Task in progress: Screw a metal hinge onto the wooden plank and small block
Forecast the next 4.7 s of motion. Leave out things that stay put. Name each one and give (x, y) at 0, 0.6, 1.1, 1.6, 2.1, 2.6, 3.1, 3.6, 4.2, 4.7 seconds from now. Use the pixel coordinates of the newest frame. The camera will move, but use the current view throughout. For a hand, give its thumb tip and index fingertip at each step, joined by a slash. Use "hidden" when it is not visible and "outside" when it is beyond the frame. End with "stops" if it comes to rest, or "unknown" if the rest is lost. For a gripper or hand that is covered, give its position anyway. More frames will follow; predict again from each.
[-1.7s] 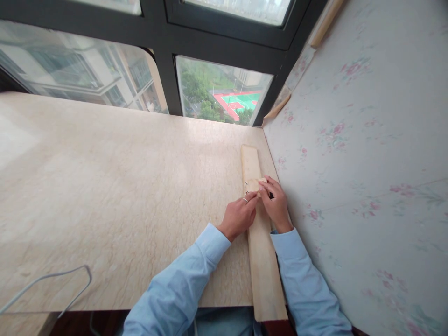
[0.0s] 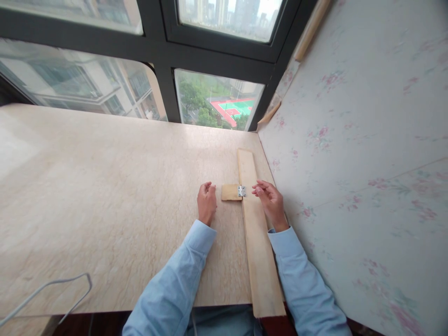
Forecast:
long wooden plank: (255, 224) (255, 224) (257, 226) (255, 227) (252, 229) (252, 230) (252, 230) (252, 230) (257, 230) (258, 237)
small wooden block: (230, 192) (229, 193) (232, 192) (229, 191) (246, 192) (248, 192) (247, 193) (224, 197) (232, 199) (233, 199)
left hand: (214, 186)/(212, 183) (220, 196)/(220, 192) (233, 204)/(232, 192) (226, 196)/(216, 181) (249, 224)/(257, 216) (237, 210)/(242, 207) (235, 208)/(236, 199) (216, 194)/(210, 186) (230, 208)/(228, 193) (229, 209)/(228, 194)
right hand: (258, 188)/(257, 182) (245, 213)/(253, 195) (247, 225)/(262, 202) (246, 227)/(261, 207) (243, 229)/(259, 208) (241, 225)/(262, 202) (243, 212)/(256, 190) (237, 225)/(249, 200) (250, 227)/(266, 207) (245, 215)/(245, 205)

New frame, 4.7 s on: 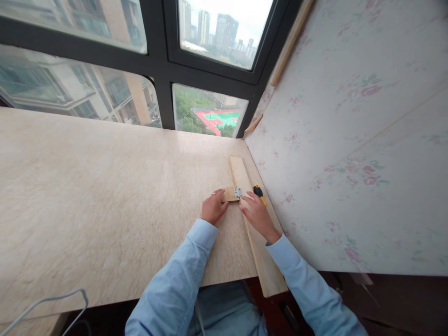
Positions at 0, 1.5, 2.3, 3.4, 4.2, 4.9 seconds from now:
long wooden plank: (253, 220) (252, 220) (252, 218) (248, 219) (201, 221) (105, 240)
small wooden block: (230, 194) (228, 195) (228, 195) (224, 195) (169, 200) (43, 219)
metal hinge: (238, 192) (237, 193) (236, 192) (232, 191) (182, 198) (71, 214)
left hand: (226, 203)/(224, 190) (233, 203)/(229, 189) (233, 203)/(227, 188) (228, 203)/(223, 187) (176, 210)/(168, 190) (57, 223)/(14, 215)
right hand: (242, 205)/(240, 197) (237, 195)/(236, 195) (237, 195)/(235, 195) (234, 194)/(230, 194) (192, 223)/(198, 197) (80, 246)/(98, 215)

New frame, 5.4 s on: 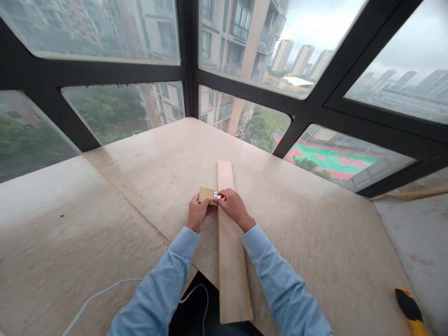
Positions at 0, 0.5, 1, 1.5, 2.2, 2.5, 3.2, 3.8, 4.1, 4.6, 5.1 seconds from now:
small metal screw: hidden hidden hidden (213, 180) (205, 184) stops
right hand: (215, 198)/(217, 198) (218, 198)/(215, 200) (222, 195)/(217, 196) (214, 182)/(212, 181) (211, 180)/(209, 180) (216, 192)/(216, 194) (217, 193)/(217, 195) stops

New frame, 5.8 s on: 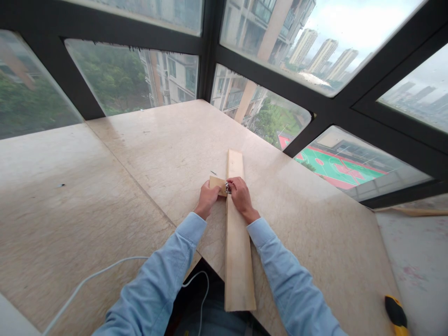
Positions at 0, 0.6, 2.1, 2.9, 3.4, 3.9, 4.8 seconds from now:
small wooden block: (217, 185) (216, 184) (217, 184) (217, 185) (217, 185) (216, 185) (208, 191)
small metal screw: hidden hidden hidden hidden hidden (232, 181) (206, 172)
left hand: (221, 187)/(220, 182) (223, 185)/(219, 182) (227, 189)/(220, 183) (228, 189)/(220, 183) (226, 189)/(219, 184) (224, 188)/(218, 183) (198, 183)/(193, 178)
right hand: (230, 183)/(225, 183) (230, 184)/(227, 185) (230, 182)/(226, 183) (230, 180)/(228, 182) (229, 182)/(228, 184) (234, 179)/(232, 179) (208, 169)/(204, 170)

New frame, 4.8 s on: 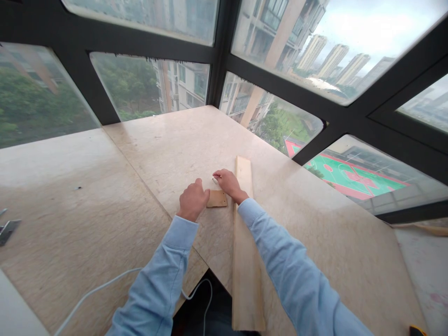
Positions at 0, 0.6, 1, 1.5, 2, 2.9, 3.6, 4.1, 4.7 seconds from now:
long wooden plank: (246, 231) (246, 232) (249, 232) (252, 233) (251, 233) (252, 233) (254, 239) (255, 241) (259, 248)
metal hinge: (236, 197) (236, 198) (239, 198) (240, 198) (239, 199) (241, 198) (246, 201) (248, 202) (250, 205)
yellow and black screwdriver: (417, 331) (417, 331) (417, 331) (417, 331) (417, 331) (417, 331) (417, 331) outside outside
small metal screw: hidden hidden hidden (245, 192) (233, 179) (215, 179) stops
left hand: (207, 190)/(202, 184) (239, 205)/(238, 199) (242, 206)/(236, 196) (245, 208)/(247, 203) (243, 208)/(246, 203) (248, 208)/(246, 204) (252, 212)/(249, 206) (251, 215)/(249, 206) (255, 221)/(251, 208)
right hand: (216, 176)/(212, 177) (239, 193)/(238, 195) (243, 192)/(240, 195) (247, 191)/(245, 193) (236, 180)/(234, 181) (244, 197)/(242, 197) (278, 235)/(274, 236) outside outside/(420, 328)

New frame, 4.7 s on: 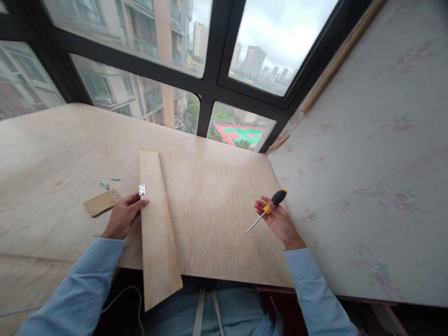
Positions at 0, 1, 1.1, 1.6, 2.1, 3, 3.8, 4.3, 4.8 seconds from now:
yellow and black screwdriver: (269, 207) (111, 154) (113, 156) (122, 156) (124, 160) (117, 161) (116, 159) (122, 161) (120, 160)
right hand: (270, 203)/(262, 200) (142, 161)/(147, 158) (144, 164)/(152, 160) (145, 168)/(157, 164) (147, 169)/(157, 165) (135, 174)/(144, 164) (133, 174)/(138, 158) (135, 174)/(147, 153) (135, 174)/(145, 163)

